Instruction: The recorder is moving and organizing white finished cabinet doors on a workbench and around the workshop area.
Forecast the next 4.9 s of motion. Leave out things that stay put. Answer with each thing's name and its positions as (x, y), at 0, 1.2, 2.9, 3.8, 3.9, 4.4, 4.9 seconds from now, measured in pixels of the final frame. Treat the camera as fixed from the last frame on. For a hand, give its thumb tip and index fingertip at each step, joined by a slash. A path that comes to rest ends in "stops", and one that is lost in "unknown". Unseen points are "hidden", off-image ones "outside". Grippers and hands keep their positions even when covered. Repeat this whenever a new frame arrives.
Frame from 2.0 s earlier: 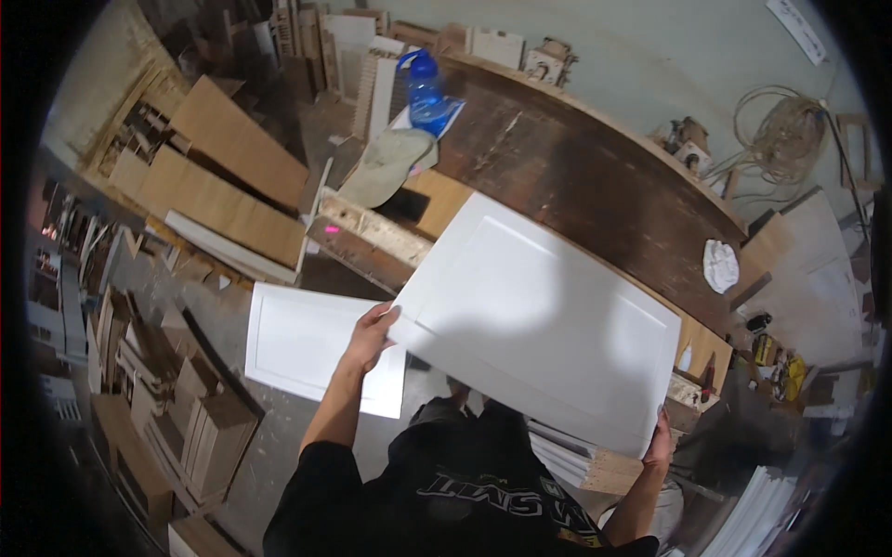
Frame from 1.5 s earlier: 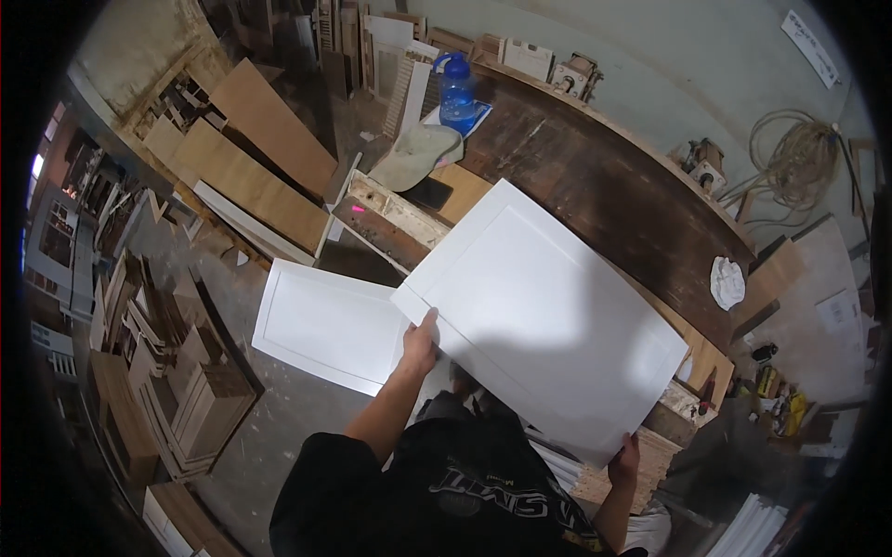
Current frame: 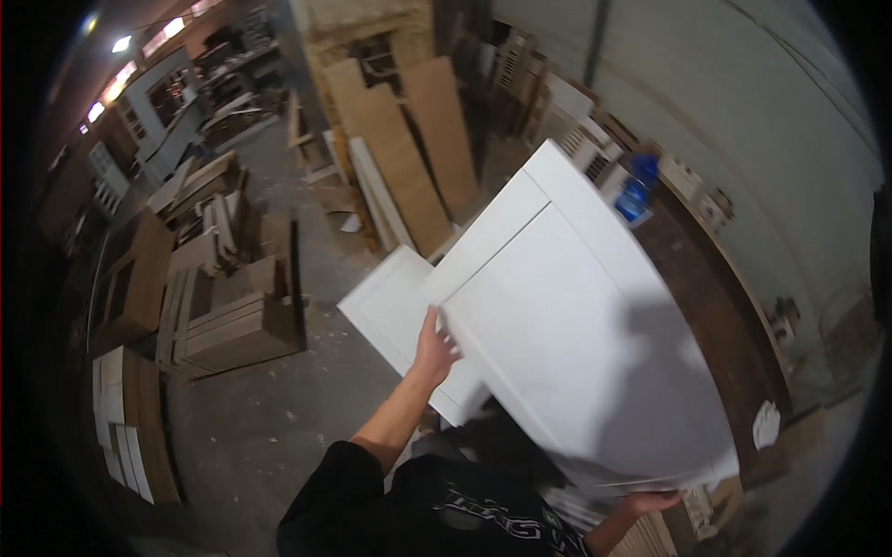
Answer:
white cabinet door: (585, 331) (337, 258) (416, 293) (433, 333) stops
left hand: (430, 304)/(448, 312) (184, 257)/(232, 206) (309, 307)/(318, 299) (376, 340)/(375, 340) (378, 339)/(377, 341) (388, 405)/(382, 404) (439, 426)/(435, 414)
right hand: (677, 482)/(683, 470) (489, 366)/(468, 363) (572, 394)/(564, 380) (523, 370)/(527, 374) (525, 369)/(526, 374) (504, 481)/(505, 480) outside

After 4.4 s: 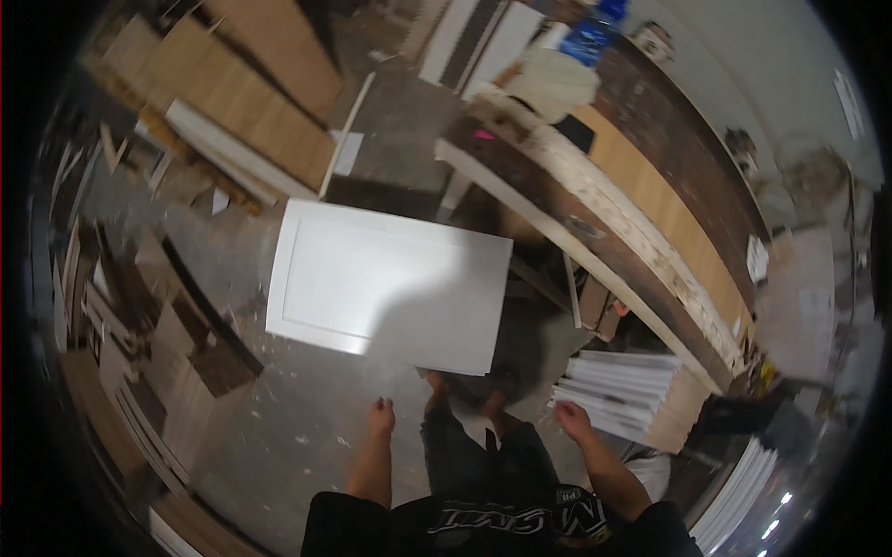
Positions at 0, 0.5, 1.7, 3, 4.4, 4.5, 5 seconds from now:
white cabinet door: hidden hidden hidden (782, 361) (701, 180) (698, 181) (697, 191)
left hand: (390, 398)/(380, 396) (459, 392)/(444, 379) (510, 391)/(503, 378) (780, 355)/(772, 359) (638, 135)/(628, 124) (623, 136)/(617, 119) (630, 131)/(629, 111)
right hand: (555, 406)/(554, 403) (574, 468)/(570, 469) (618, 459)/(611, 459) (742, 431)/(752, 434) (726, 243)/(731, 241) stops

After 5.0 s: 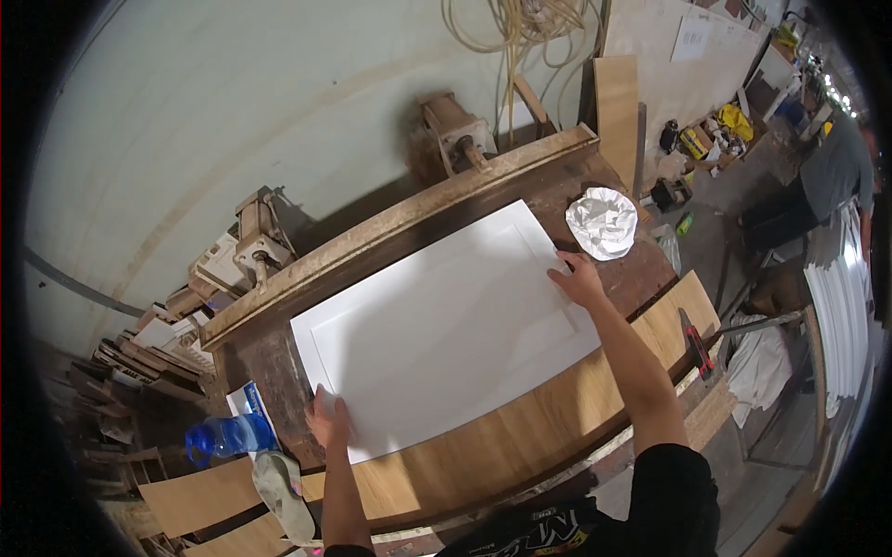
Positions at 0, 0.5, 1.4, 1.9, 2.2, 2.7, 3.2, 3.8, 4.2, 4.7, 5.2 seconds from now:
white cabinet door: (446, 334) (444, 334) (445, 333) (445, 333) (443, 337) (447, 336) (443, 336) (443, 337) (450, 334) (436, 336) (502, 463)
left hand: (341, 402)/(319, 387) (333, 391)/(319, 383) (332, 391)/(317, 384) (335, 391)/(319, 383) (334, 393)/(319, 385) (338, 391)/(321, 383) (333, 394)/(316, 385) (332, 392)/(317, 384) (307, 372)/(308, 371) (263, 428)/(282, 421) (329, 550)/(365, 533)
right hand: (551, 279)/(557, 258) (545, 273)/(551, 257) (545, 272)/(552, 257) (547, 271)/(555, 255) (547, 270)/(554, 255) (550, 267)/(557, 251) (546, 270)/(554, 255) (544, 275)/(554, 255) (545, 251)/(556, 243) (625, 249)/(610, 240) (712, 360)/(676, 383)

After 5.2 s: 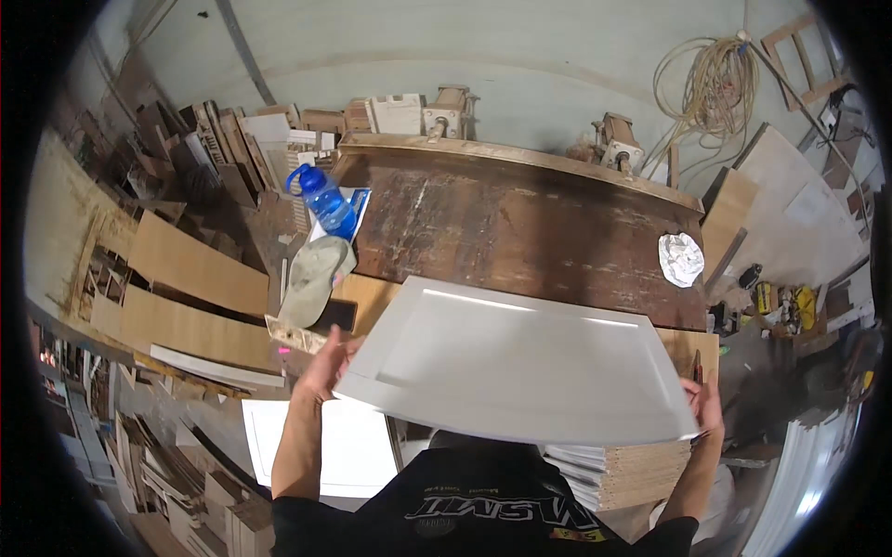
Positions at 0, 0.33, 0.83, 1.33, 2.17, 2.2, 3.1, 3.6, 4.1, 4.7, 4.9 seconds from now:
white cabinet door: (527, 359) (508, 382) (498, 396) (494, 431) (333, 448) (332, 448) (313, 438) stops
white cabinet door: hidden hidden hidden hidden hidden hidden hidden hidden hidden (644, 513) (674, 511)
left hand: (339, 324)/(377, 340) (365, 395)/(374, 384) (345, 415)/(359, 414) (385, 480)/(399, 474) (297, 489)/(303, 483) (295, 489)/(300, 483) (344, 492)/(347, 496) (378, 505)/(379, 510) (464, 516)/(460, 510) (574, 533)/(587, 515) (616, 527)/(619, 515)
right hand: (712, 370)/(678, 380) (661, 417)/(645, 414) (637, 437)/(620, 431) (641, 407)/(627, 405) (387, 412)/(399, 409) (379, 410)/(391, 406) (494, 516)/(500, 511) (556, 539)/(556, 540) (637, 492)/(625, 489) (656, 519)/(647, 516) (701, 522)/(695, 507)

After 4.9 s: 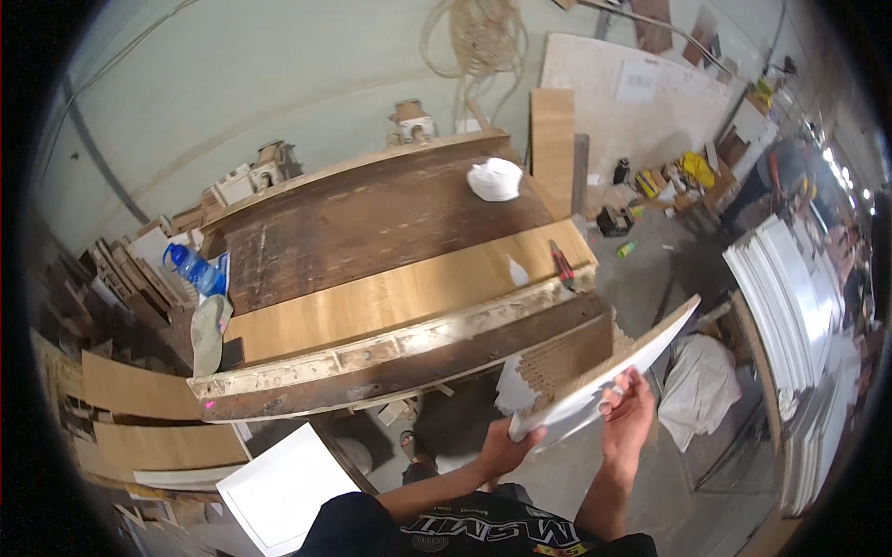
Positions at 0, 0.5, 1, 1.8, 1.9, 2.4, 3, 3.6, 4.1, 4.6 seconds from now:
white cabinet door: (602, 383) (394, 274) (361, 290) (365, 218) (369, 220) stops
left hand: (543, 428)/(541, 415) (270, 325)/(288, 308) (283, 351)/(297, 348) (281, 279)/(273, 275) (287, 285)/(276, 281) (289, 269)/(274, 259) (283, 257)/(269, 255) stops
right hand: (648, 379)/(629, 368) (575, 390)/(576, 385) (490, 281)/(494, 276) (452, 216)/(461, 204) (456, 220)/(464, 208) (457, 207)/(467, 195) (447, 202)/(455, 193) stops

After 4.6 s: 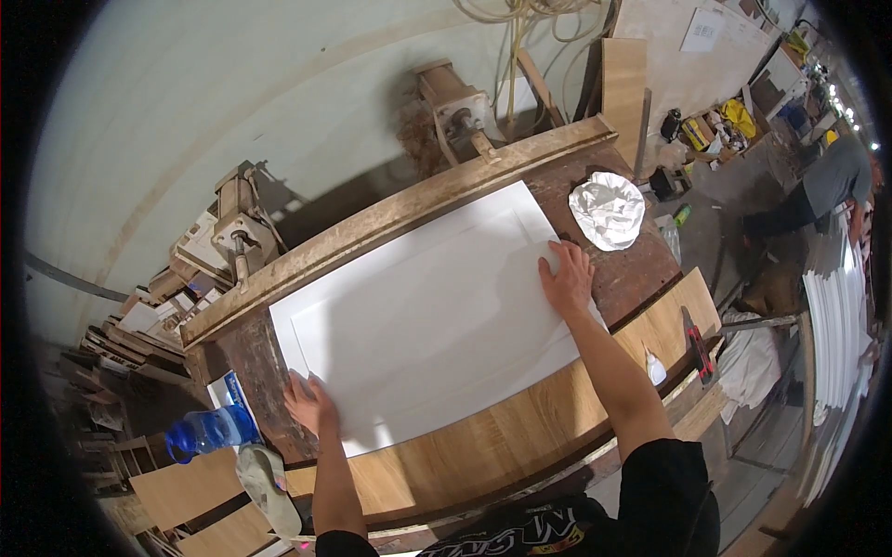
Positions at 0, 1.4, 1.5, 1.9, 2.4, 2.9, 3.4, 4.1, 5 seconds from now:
white cabinet door: (435, 319) (423, 331) (425, 332) (425, 323) (430, 319) (428, 320) (415, 323) (460, 507) (491, 490)
left hand: (313, 378)/(291, 371) (315, 377)/(294, 372) (316, 377)/(295, 371) (309, 380)/(288, 373) (312, 378)/(292, 371) (312, 379)/(290, 373) (283, 376)/(290, 374) (307, 547)/(330, 532) (390, 553)/(400, 543)
right hand: (546, 262)/(555, 243) (548, 258)/(557, 240) (552, 258)/(560, 241) (542, 261)/(554, 245) (544, 263)/(555, 244) (540, 262)/(552, 244) (571, 209)/(563, 214) (733, 353)/(692, 355) (672, 439)/(660, 432)

